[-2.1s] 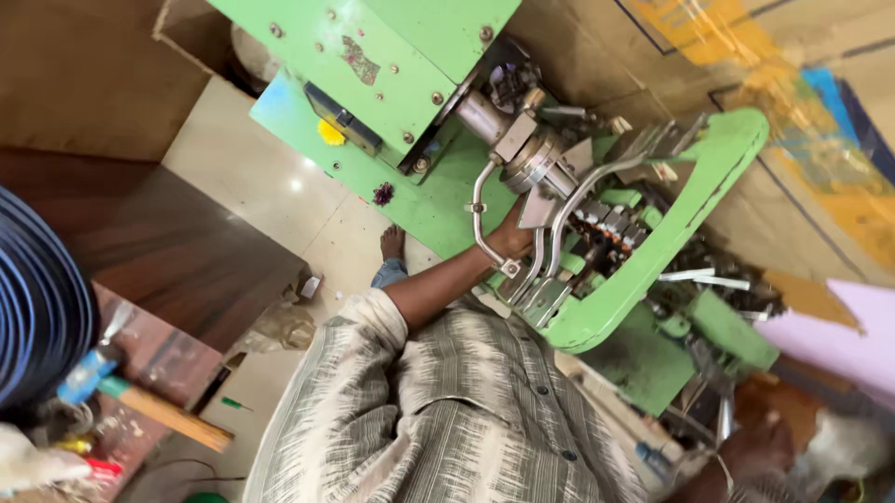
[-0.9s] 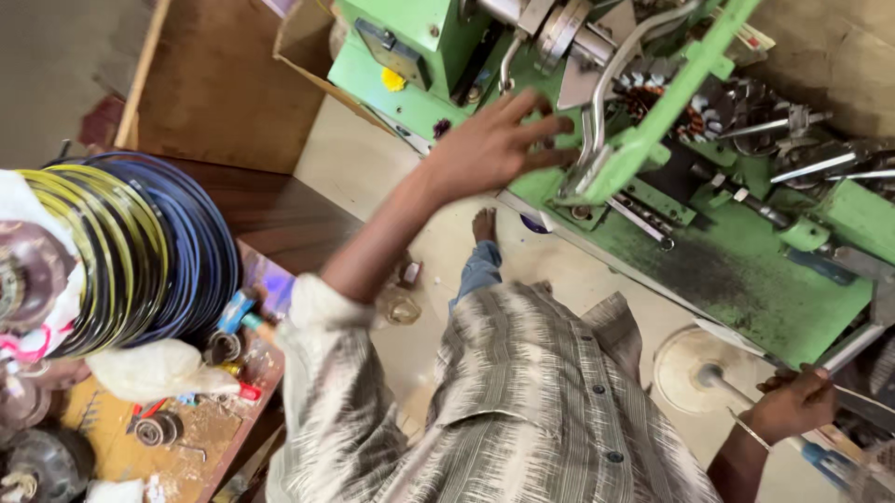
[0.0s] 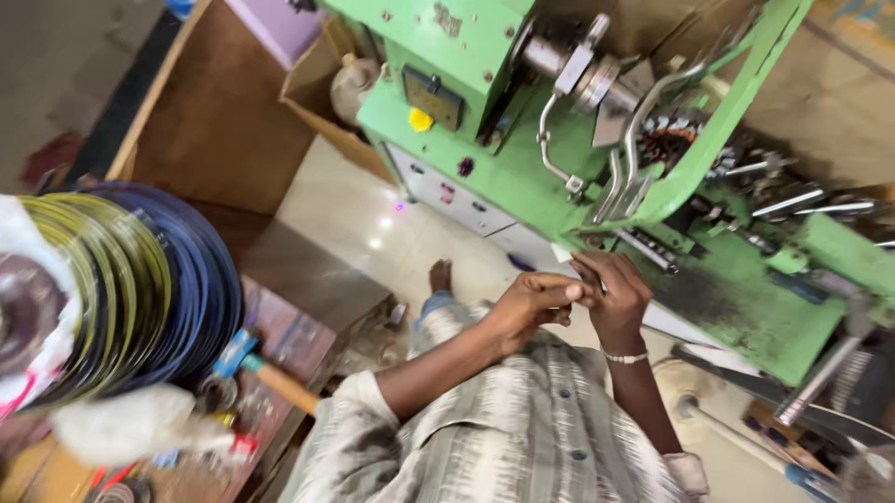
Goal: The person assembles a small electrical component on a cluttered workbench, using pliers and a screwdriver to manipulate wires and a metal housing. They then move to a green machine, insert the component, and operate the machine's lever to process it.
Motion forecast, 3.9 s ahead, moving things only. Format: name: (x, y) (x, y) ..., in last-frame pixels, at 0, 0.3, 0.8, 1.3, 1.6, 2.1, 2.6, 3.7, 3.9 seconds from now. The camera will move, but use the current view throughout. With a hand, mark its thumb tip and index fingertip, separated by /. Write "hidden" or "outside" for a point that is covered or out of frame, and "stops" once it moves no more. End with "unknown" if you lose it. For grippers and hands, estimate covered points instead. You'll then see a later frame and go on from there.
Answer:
curved metal winding arm: (543, 137) (542, 137) (547, 144) (543, 138) (547, 165) (544, 151) (540, 137) stops
left hand: (571, 286)/(584, 292) (593, 208)/(607, 188) (642, 182)/(646, 180) (628, 186)/(639, 157) (640, 67)/(643, 36) (533, 176)/(533, 175) (586, 227)/(592, 191) (564, 196)/(573, 183) (551, 251)/(558, 250)
right hand: (579, 263)/(583, 253) (668, 223)/(661, 214) (661, 182)/(673, 163) (681, 166)/(691, 163) (763, 156)/(757, 165) (718, 178)/(722, 181) (718, 221)/(719, 223) (682, 217)/(676, 212) (769, 304)/(777, 293)

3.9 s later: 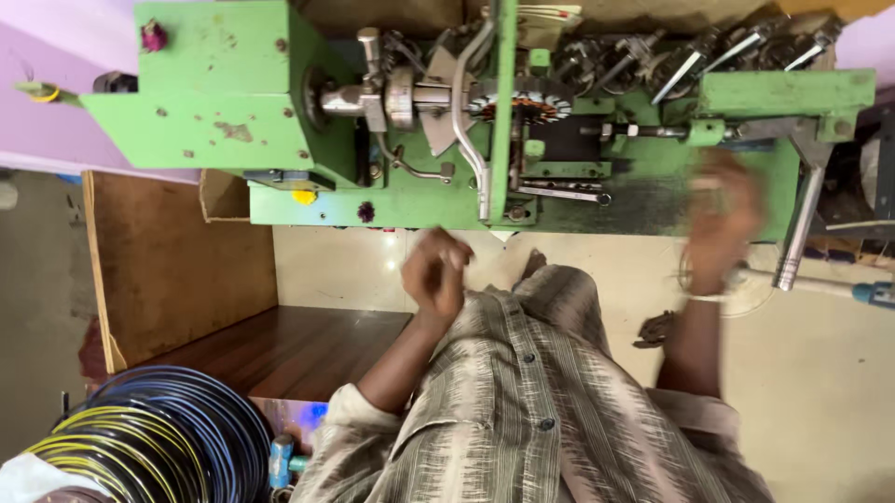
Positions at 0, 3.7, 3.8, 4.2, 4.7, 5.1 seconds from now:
curved metal winding arm: (396, 158) (365, 159) (389, 152) (427, 116) (452, 100) (434, 91)
steel lever handle: (800, 226) (780, 228) hidden hidden hidden hidden
round stator with copper windings: (520, 105) (520, 105) (520, 105) (520, 73) (506, 108) (516, 96)
left hand: (464, 253)/(470, 249) (440, 230)/(440, 202) (459, 214)/(469, 170) (504, 176)/(498, 148) (504, 122)/(511, 132) (506, 132)/(509, 141)
right hand: (709, 177)/(712, 162) (768, 198)/(776, 202) (784, 132)/(788, 132) outside (563, 2)/outside outside

